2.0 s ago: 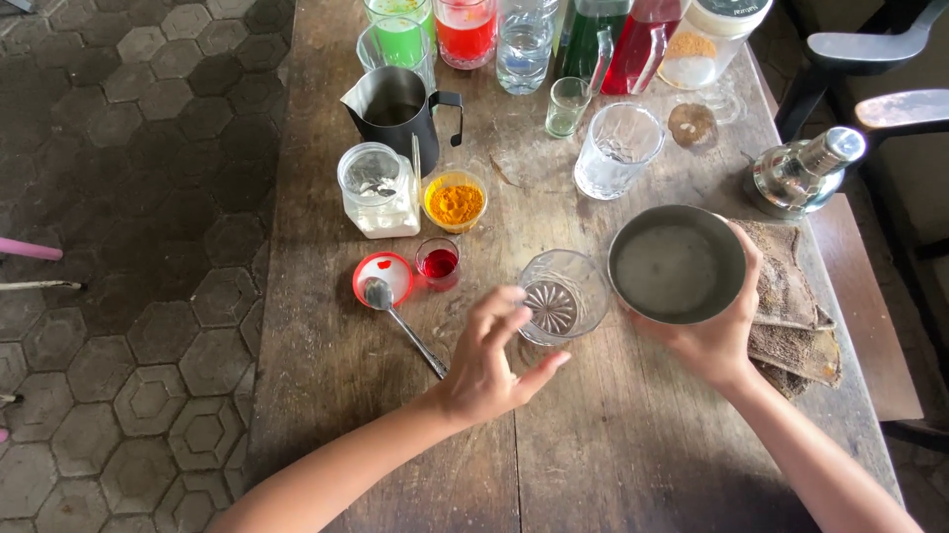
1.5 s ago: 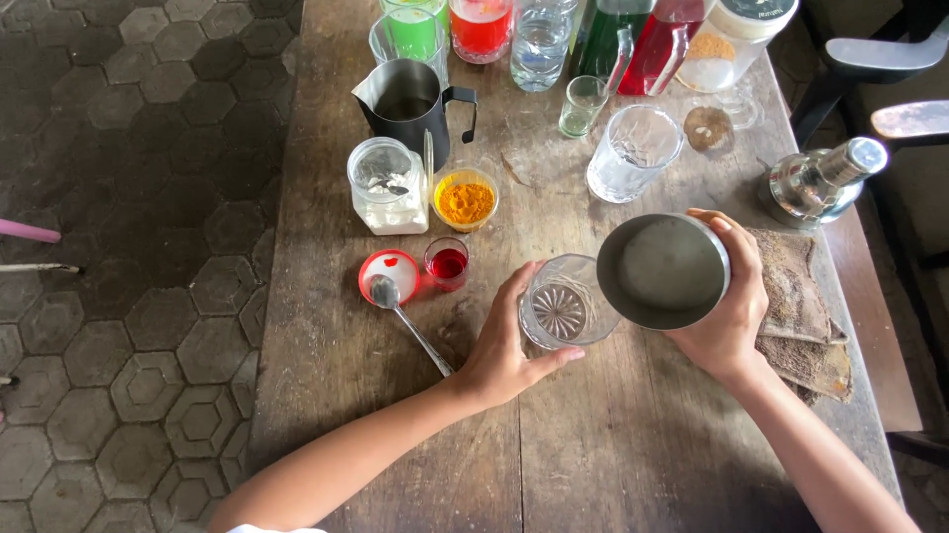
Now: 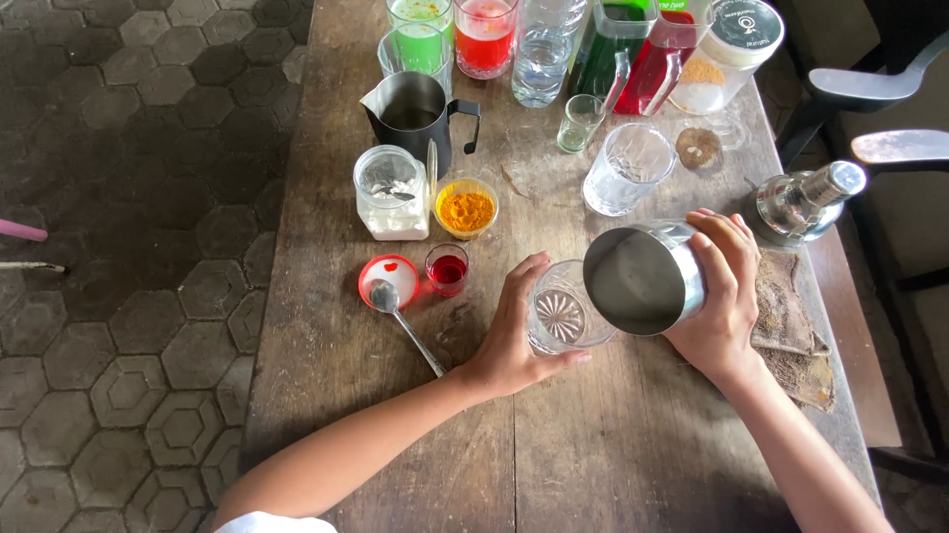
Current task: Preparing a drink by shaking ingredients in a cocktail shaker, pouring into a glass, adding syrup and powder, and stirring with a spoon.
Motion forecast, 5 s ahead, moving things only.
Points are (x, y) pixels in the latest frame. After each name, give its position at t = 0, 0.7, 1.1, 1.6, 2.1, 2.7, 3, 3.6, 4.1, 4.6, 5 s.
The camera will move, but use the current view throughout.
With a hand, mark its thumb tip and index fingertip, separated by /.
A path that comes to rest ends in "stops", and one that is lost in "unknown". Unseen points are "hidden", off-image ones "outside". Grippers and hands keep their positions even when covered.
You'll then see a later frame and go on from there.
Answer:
steel cocktail shaker body: (647, 277) (647, 279) (653, 276) (657, 273) (660, 270) (661, 267) (665, 264) (666, 260) (648, 261) (639, 262) (641, 264)
right hand: (631, 282)/(698, 231) (629, 282)/(691, 239) (638, 275)/(693, 237) (671, 252)/(689, 245) (675, 251)/(686, 245) (669, 249)/(673, 250) (660, 252)/(663, 256) (645, 248)/(634, 272) (610, 269)/(592, 301) (612, 271)/(584, 314) (601, 281)/(590, 323)

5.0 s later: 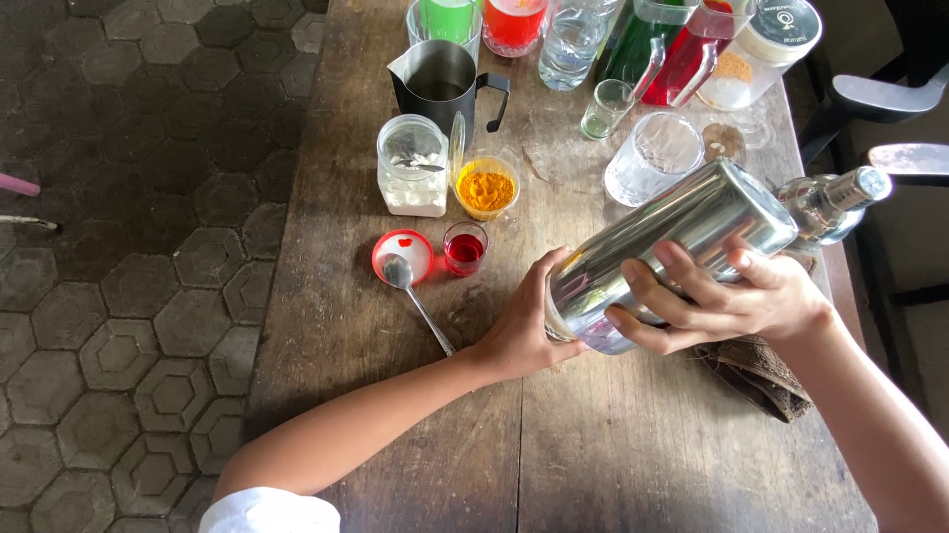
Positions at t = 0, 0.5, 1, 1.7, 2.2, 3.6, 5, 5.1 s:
steel cocktail shaker body: (672, 253) (670, 252) (670, 253) (667, 255) (668, 253) (704, 236) (692, 249) (696, 253)
right hand: (626, 268)/(617, 309) (625, 270)/(614, 312) (618, 288)/(615, 314) (623, 284)/(611, 315) (625, 287)/(612, 316) (671, 232)/(717, 221) (643, 280)/(750, 208) (644, 289)/(749, 208)

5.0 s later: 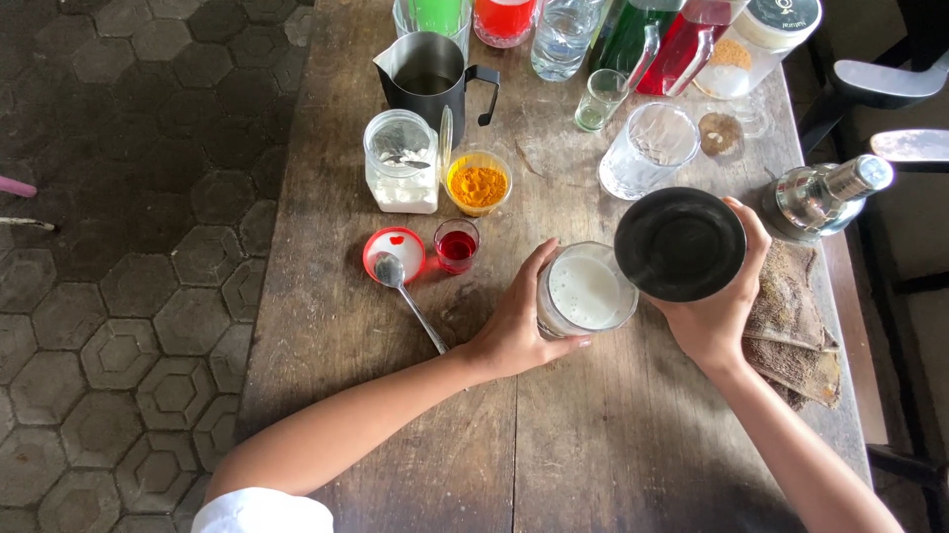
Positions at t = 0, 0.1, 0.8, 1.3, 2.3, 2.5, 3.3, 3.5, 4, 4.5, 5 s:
steel cocktail shaker body: (681, 246) (684, 250) (732, 209) (722, 198) (713, 203) (713, 203) (713, 203) (713, 203) (713, 203) (703, 212) (712, 210)
steel cocktail shaker lid: (824, 195) (824, 195) (824, 195) (824, 195) (827, 191) (826, 187) (776, 154) (763, 158) (761, 160) stops
right hand: (635, 276)/(742, 201) (635, 285)/(740, 201) (675, 264)/(704, 215) (644, 246)/(696, 184) (822, 171)/(875, 155) (828, 173)/(875, 162) (774, 129)/(830, 91) (766, 139)/(813, 97) (761, 146)/(814, 103) (692, 262)/(857, 140) (692, 255)/(842, 132)

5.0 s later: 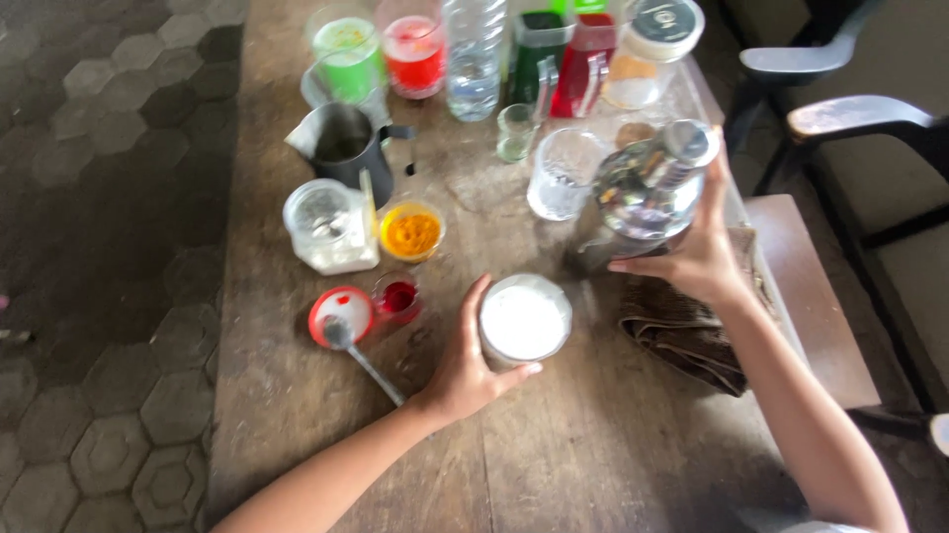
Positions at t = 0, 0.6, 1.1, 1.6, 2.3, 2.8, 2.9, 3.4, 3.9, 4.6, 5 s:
steel cocktail shaker body: (623, 222) (673, 168) (672, 108) (663, 105) (644, 119) stops
steel cocktail shaker lid: (655, 176) (721, 114) (706, 45) (695, 34) (681, 57) (667, 79) (667, 79) (667, 79) (667, 79) hidden hidden
clear shot glass for red syrup: (396, 298) (396, 298) (396, 298) (396, 298) (396, 298) (396, 298) (396, 298) (393, 303) (424, 303) (579, 321) (583, 321)
left hand: (535, 371)/(485, 280) (527, 382)/(470, 291) (524, 383)/(461, 291) (521, 381)/(461, 289) (533, 367)/(478, 278) (528, 370)/(496, 295) (529, 368)/(499, 301) (526, 367)/(498, 300) (530, 372)/(494, 299) (531, 373)/(485, 282) (530, 372)/(483, 282)
right hand: (617, 266)/(717, 134) (659, 210)/(783, 91) (645, 137)/(773, 37) (635, 126)/(760, 28) (589, 227)/(617, 168) (419, 339)/(386, 283) (425, 335)/(379, 285) (418, 316)/(376, 285) (429, 317)/(393, 268) (579, 357)/(567, 249) (576, 361)/(583, 271)

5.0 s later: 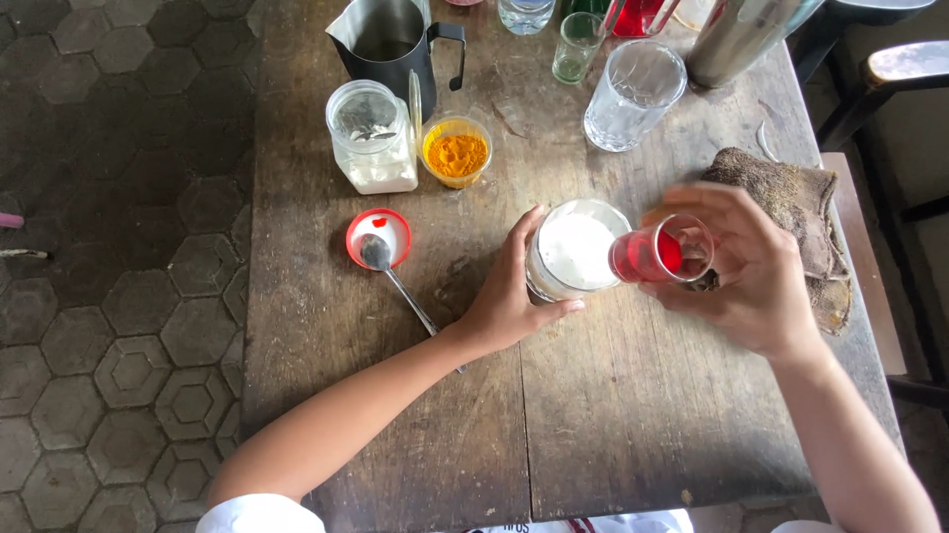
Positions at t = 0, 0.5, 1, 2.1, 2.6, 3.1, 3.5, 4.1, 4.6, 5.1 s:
clear shot glass for red syrup: (661, 250) (679, 229) (644, 233) (631, 231) (631, 231) (626, 235) (614, 244) (630, 219) (641, 211) (658, 198)
right hand: (645, 294)/(668, 194) (650, 258)/(669, 177) (637, 259)/(652, 196) (636, 245)/(624, 196) (643, 236)/(627, 195) (613, 244)/(601, 216) (610, 234)/(578, 235) (628, 222)/(609, 201) (635, 237)/(632, 180) (645, 237)/(663, 154)

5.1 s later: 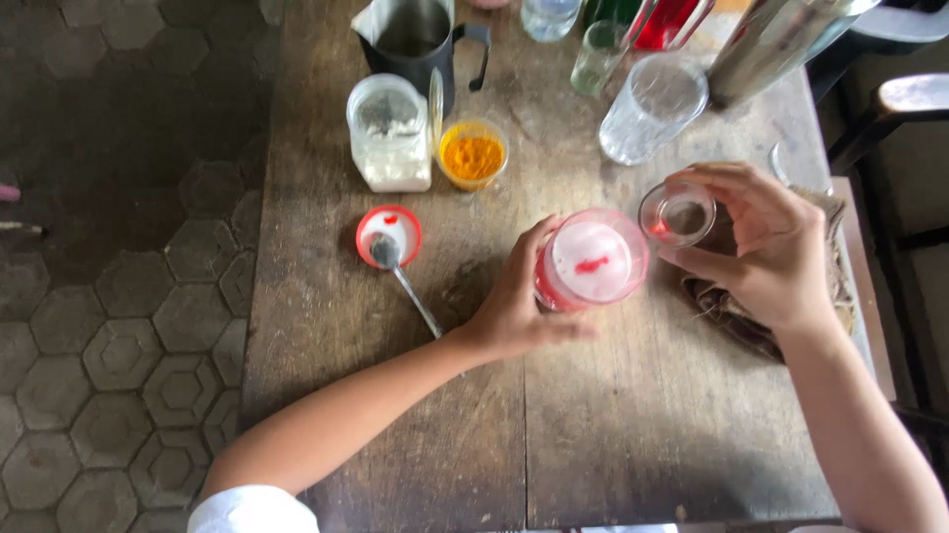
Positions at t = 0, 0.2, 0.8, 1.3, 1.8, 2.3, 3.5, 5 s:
clear shot glass for red syrup: (678, 215) (717, 181) (730, 117) (710, 97) (686, 98) (674, 79) stops
empty clear patterned tumbler: (652, 110) (652, 110) (652, 110) (641, 117) (628, 112) stops
left hand: (592, 336)/(556, 221) (565, 342)/(542, 213) (547, 149)/(552, 119) (605, 159)/(574, 91) (618, 165)/(581, 77) (622, 170)/(579, 79) (526, 281)/(530, 216) (486, 302)/(508, 256)
right hand: (661, 253)/(685, 172) (681, 223)/(713, 154) (695, 148)/(723, 97) (671, 132)/(703, 79) (651, 125)/(672, 85) (653, 108)/(693, 55) (657, 196)/(649, 161) (463, 169)/(455, 173)

